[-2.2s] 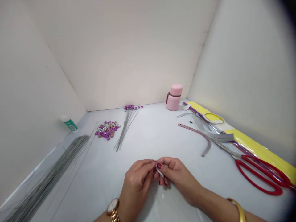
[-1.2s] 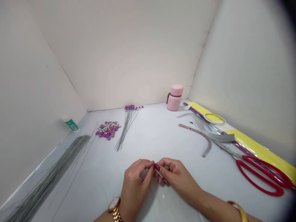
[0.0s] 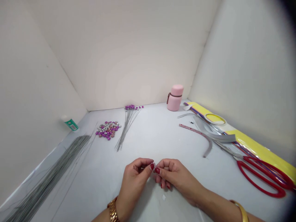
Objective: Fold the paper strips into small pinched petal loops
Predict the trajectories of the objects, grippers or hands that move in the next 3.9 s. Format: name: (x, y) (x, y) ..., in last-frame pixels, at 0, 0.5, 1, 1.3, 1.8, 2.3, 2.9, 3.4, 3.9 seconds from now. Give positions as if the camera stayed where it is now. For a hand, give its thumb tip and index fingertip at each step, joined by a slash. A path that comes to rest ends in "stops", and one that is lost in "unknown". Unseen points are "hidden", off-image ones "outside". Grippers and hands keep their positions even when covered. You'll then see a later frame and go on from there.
left hand: (153, 165)/(154, 163) (152, 170)/(156, 163) (153, 164)/(156, 168) (152, 164)/(154, 168) (154, 170)/(159, 168) (155, 166)/(158, 169) (154, 169)/(158, 167) (152, 164)/(155, 165) (153, 171)/(160, 167)

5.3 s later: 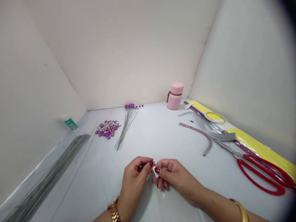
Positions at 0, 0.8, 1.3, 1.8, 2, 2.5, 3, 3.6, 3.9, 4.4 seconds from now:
small folded pink paper piece: (154, 170) (155, 164) (154, 166) stops
left hand: (151, 163)/(153, 164) (153, 167)/(156, 162) (153, 164)/(155, 163) (155, 163)/(159, 163) (156, 166)/(159, 164) (157, 166)/(159, 171) (156, 163)/(159, 166) (157, 165)/(159, 168) (156, 164)/(158, 166) (157, 165)/(159, 169)
right hand: (154, 167)/(154, 175) (156, 166)/(153, 168) (155, 167)/(155, 174) (155, 171)/(156, 175) (156, 165)/(157, 174) (157, 165)/(158, 174) (157, 164)/(158, 168) (157, 167)/(158, 170) (157, 163)/(159, 166) (157, 165)/(160, 164)

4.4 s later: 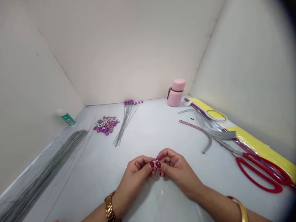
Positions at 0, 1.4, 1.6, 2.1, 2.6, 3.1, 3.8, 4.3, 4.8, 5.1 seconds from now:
small folded pink paper piece: (155, 164) (156, 166) (157, 165) (161, 161) (161, 158) (160, 156) (159, 159) stops
left hand: (156, 162)/(158, 166) (157, 167)/(163, 171) (158, 166)/(164, 166) (162, 159)/(165, 159) (163, 156)/(165, 157) (160, 153)/(162, 155) (160, 157)/(160, 157) (159, 158)/(161, 159) (157, 162)/(161, 160) (158, 165)/(163, 159)
right hand: (156, 162)/(159, 161) (157, 161)/(159, 173) (158, 161)/(159, 172) (163, 156)/(163, 168) (162, 155)/(161, 163) (161, 154)/(159, 162) (162, 161)/(160, 163) (162, 161)/(157, 160) (164, 162)/(156, 159) (165, 163)/(157, 161)

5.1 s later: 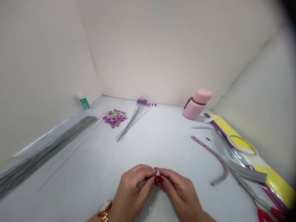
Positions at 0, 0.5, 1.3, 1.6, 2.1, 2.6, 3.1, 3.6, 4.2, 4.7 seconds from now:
left hand: (153, 177)/(161, 175) (154, 179)/(159, 181) (157, 173)/(161, 176) (156, 177)/(161, 176) (152, 179)/(158, 182) (156, 174)/(161, 173) (155, 174)/(159, 174) (156, 176)/(161, 176) (154, 177)/(159, 178) (153, 177)/(159, 178)
right hand: (161, 178)/(154, 172) (163, 181)/(153, 176) (162, 175)/(153, 174) (160, 176)/(153, 175) (161, 182)/(151, 176) (161, 175)/(154, 170) (160, 178)/(154, 174) (159, 172)/(157, 173) (161, 178)/(154, 172) (162, 178)/(154, 170)

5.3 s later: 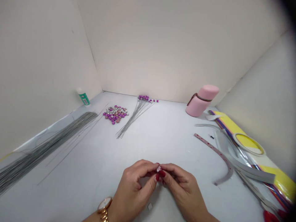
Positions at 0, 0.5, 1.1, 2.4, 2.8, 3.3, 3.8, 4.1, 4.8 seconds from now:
left hand: (156, 174)/(166, 169) (154, 174)/(161, 168) (154, 175)/(159, 175) (156, 176)/(163, 173) (155, 175)/(161, 174) (153, 175)/(159, 177) (154, 172)/(161, 169) (155, 171)/(163, 167) (153, 175)/(158, 178)
right hand: (161, 173)/(156, 166) (162, 175)/(155, 167) (163, 176)/(155, 170) (162, 174)/(156, 167) (161, 176)/(154, 169) (165, 179)/(155, 172) (163, 173)/(156, 167) (162, 172)/(155, 166) (161, 178)/(153, 173)

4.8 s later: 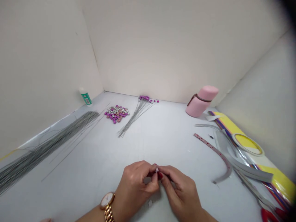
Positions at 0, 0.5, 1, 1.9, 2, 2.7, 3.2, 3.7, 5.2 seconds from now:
small folded pink paper piece: (157, 170) (158, 166) (115, 217) (115, 217) (115, 217) hidden hidden hidden hidden
long pink patterned paper strip: (222, 155) (222, 155) (222, 155) (222, 155) (222, 155) (222, 155) (222, 155) (214, 154) (191, 151)
left hand: (154, 172)/(158, 175) (157, 170)/(163, 170) (155, 168)/(163, 171) (138, 164)/(137, 167) (134, 198)/(131, 187) (130, 164)/(136, 171) (140, 163)/(143, 165) (141, 164)/(144, 166) (158, 159)/(162, 164)
right hand: (162, 175)/(154, 170) (162, 165)/(156, 175) (161, 166)/(156, 163) (154, 181)/(149, 183) (154, 181)/(149, 183) (153, 179)/(147, 183) (217, 148)/(219, 142) (207, 149)/(208, 144) (188, 152)/(185, 157)

